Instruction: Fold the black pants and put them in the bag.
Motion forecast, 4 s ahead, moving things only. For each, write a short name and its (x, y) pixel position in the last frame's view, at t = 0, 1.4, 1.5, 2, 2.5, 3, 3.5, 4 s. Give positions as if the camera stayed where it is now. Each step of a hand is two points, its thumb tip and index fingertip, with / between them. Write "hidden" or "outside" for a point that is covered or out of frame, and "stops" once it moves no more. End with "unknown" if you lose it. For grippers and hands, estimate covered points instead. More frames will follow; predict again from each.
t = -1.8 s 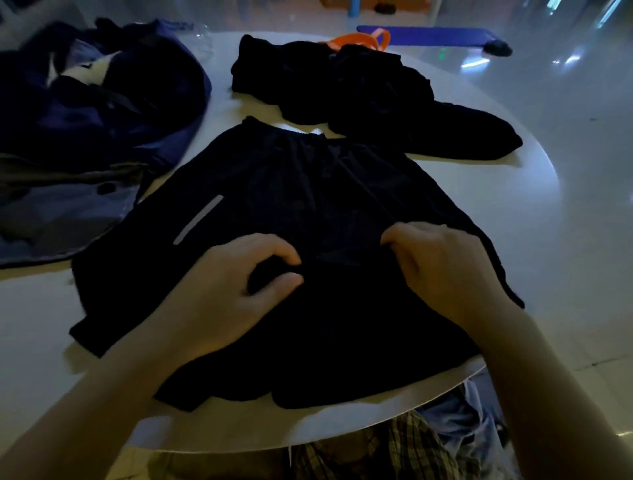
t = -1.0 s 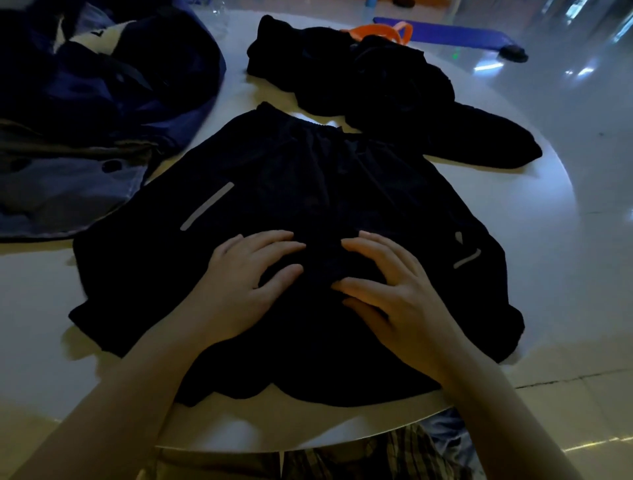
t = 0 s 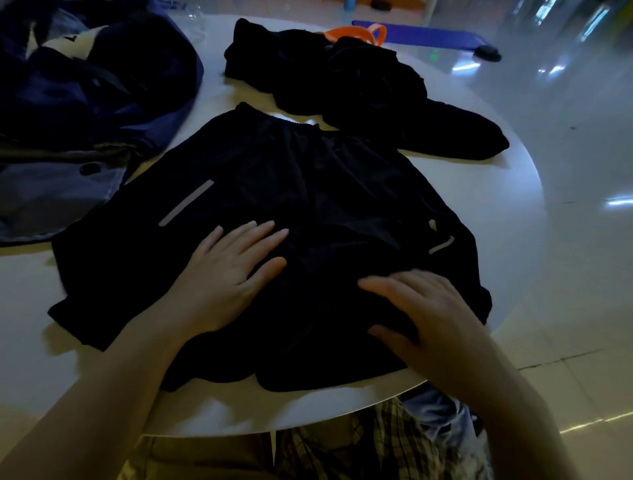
black shorts: (292, 245) (290, 263) (287, 262) (288, 256) (287, 262) (286, 261) (300, 257) (301, 253)
left hand: (278, 259)/(289, 226) (284, 347)/(311, 291) (289, 348)/(308, 304) (368, 322)/(364, 270) (321, 367)/(335, 353) (319, 365)/(322, 321) (320, 347)/(313, 272) (304, 356)/(316, 275)
right hand: (373, 318)/(364, 277) (347, 377)/(332, 355) (342, 390)/(342, 340) (407, 283)/(396, 292) (395, 375)/(377, 344) (476, 347)/(489, 328) (453, 324)/(462, 313) (475, 307)/(492, 285)

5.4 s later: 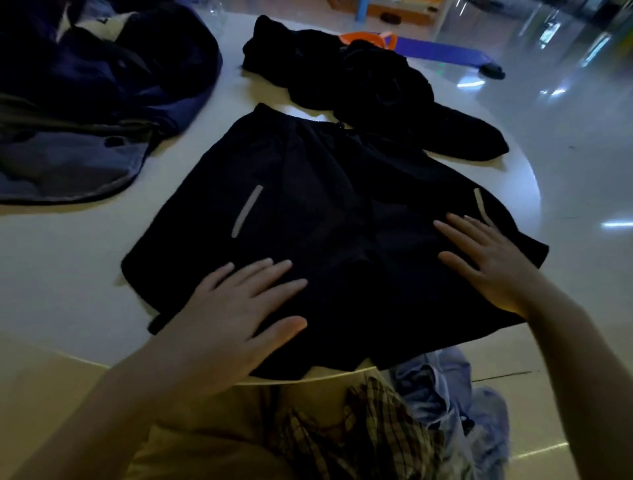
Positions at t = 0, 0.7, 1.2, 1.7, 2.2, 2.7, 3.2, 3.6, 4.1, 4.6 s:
black shorts: (331, 242) (340, 252) (338, 254) (334, 257) (333, 269) (330, 269) (327, 275) (335, 264) (327, 236) (321, 238)
left hand: (292, 324)/(316, 277) (237, 285)/(237, 262) (232, 265)/(236, 252) (198, 352)/(216, 309) (177, 298)/(190, 278) (146, 323)/(161, 304) (139, 345)/(159, 323) (252, 253)/(247, 217) (175, 268)/(198, 231) (109, 206)/(130, 201)
right hand: (450, 256)/(439, 219) (372, 315)/(386, 279) (442, 325)/(443, 294) (357, 356)/(323, 328) (406, 341)/(400, 330) (405, 372)/(400, 335) (378, 389)/(370, 366) (337, 251)/(352, 213) (343, 233)/(356, 198) (345, 289)/(340, 282)

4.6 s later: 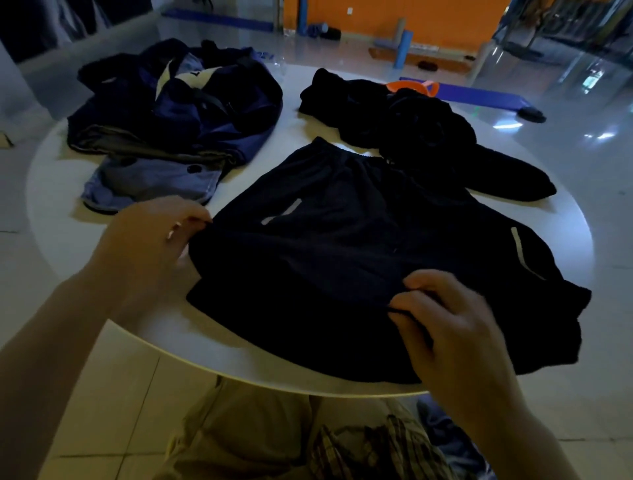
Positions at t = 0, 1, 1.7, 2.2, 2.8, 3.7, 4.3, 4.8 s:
black shorts: (376, 262) (382, 268) (377, 269) (367, 272) (357, 273) (354, 273) (336, 255) (265, 233)
left hand: (198, 222)/(209, 219) (397, 342)/(386, 284) (367, 352)/(381, 336) (419, 327)/(424, 309) (448, 403)/(438, 342) (279, 242)/(269, 222) (229, 251)/(225, 215) (187, 144)/(209, 95)
right hand: (399, 311)/(393, 305) (470, 334)/(464, 291) (435, 364)/(424, 316) (510, 333)/(505, 300) (544, 367)/(574, 327) (394, 233)/(396, 233) (281, 169)/(297, 169) (282, 108)/(283, 84)

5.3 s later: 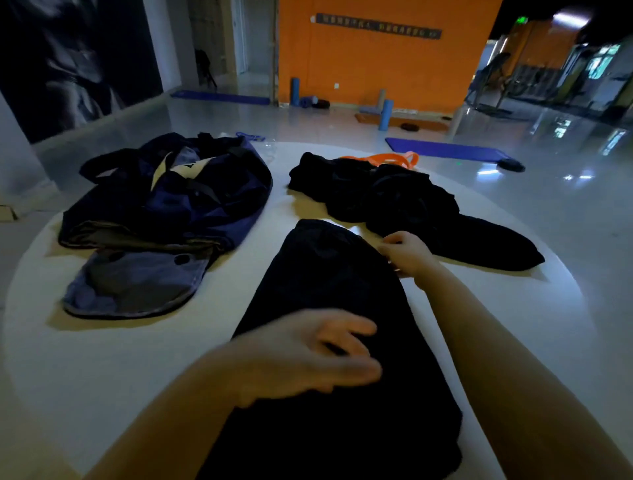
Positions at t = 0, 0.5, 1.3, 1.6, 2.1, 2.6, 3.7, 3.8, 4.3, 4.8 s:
black shorts: (341, 302) (324, 324) (330, 362) (324, 391) (315, 399) (312, 428) outside (342, 449) (355, 339) (340, 342)
left hand: (371, 366)/(380, 327) (319, 236)/(317, 211) (343, 289)/(347, 263) unknown
right hand: (381, 247)/(381, 245) (350, 249)/(353, 252) (412, 358)/(417, 307) (439, 379)/(442, 338) (455, 378)/(447, 376) (388, 460)/(394, 400) outside/(393, 442) (416, 368)/(387, 343) (416, 281)/(409, 274) (357, 338)/(366, 290)

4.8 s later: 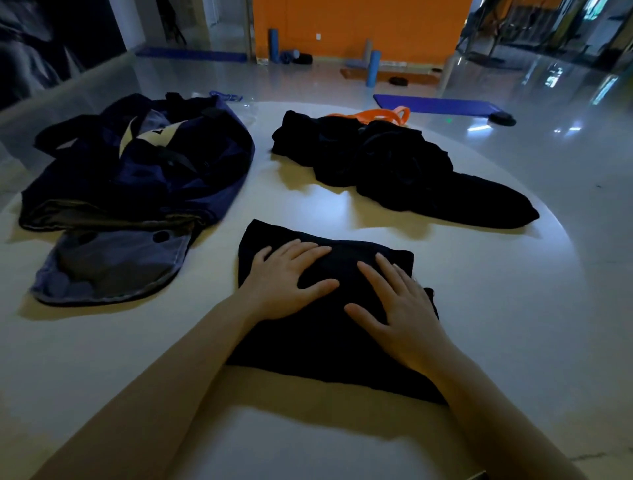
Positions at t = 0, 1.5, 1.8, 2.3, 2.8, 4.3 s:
black shorts: (334, 312) (359, 352) (337, 364) (318, 321) (342, 316) (350, 297)
left hand: (332, 281)/(330, 244) (266, 200)/(273, 213) (272, 255)/(270, 250) (235, 307)/(232, 266) (386, 411)/(397, 407) (345, 356)/(342, 315)
right hand: (352, 308)/(359, 257) (457, 251)/(447, 251) (427, 274)/(426, 256) (295, 344)/(316, 287) (427, 247)/(434, 225) (419, 292)/(432, 264)

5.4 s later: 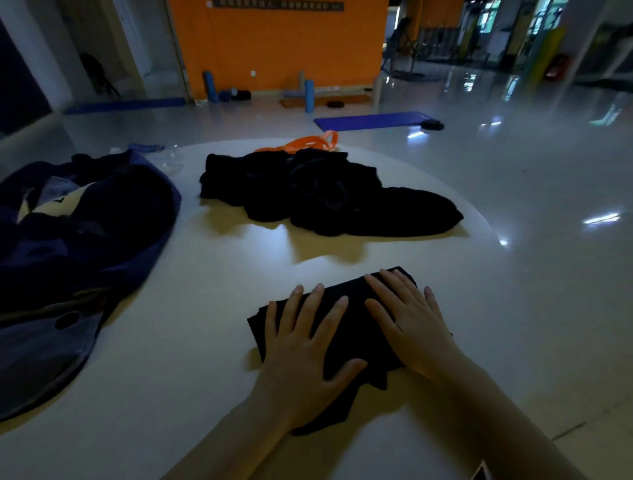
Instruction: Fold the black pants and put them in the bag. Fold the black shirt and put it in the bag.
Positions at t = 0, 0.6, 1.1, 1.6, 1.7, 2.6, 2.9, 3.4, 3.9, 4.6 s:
black shorts: (348, 332) (434, 282) (429, 266) (377, 276) stops
navy duffel bag: (64, 238) (64, 238) (64, 238) (64, 238) (64, 238) (73, 295) (157, 342) (193, 347) (204, 352) (222, 343)
left hand: (363, 352)/(344, 300) (455, 301)/(434, 259) (437, 301)/(428, 263) (74, 298)/(69, 270) (22, 313)/(14, 284) (26, 451)/(65, 389) (23, 425)/(47, 377) (133, 425)/(118, 344) (132, 416)/(132, 347) (202, 335)/(193, 298)
right hand: (376, 306)/(368, 268) (459, 248)/(455, 228) (438, 232)/(434, 216) (145, 280)/(144, 239) (102, 282)/(102, 242) (146, 356)/(158, 313) (254, 420)/(262, 387) (161, 389)/(166, 320) (312, 398)/(299, 340) (250, 340)/(255, 309)

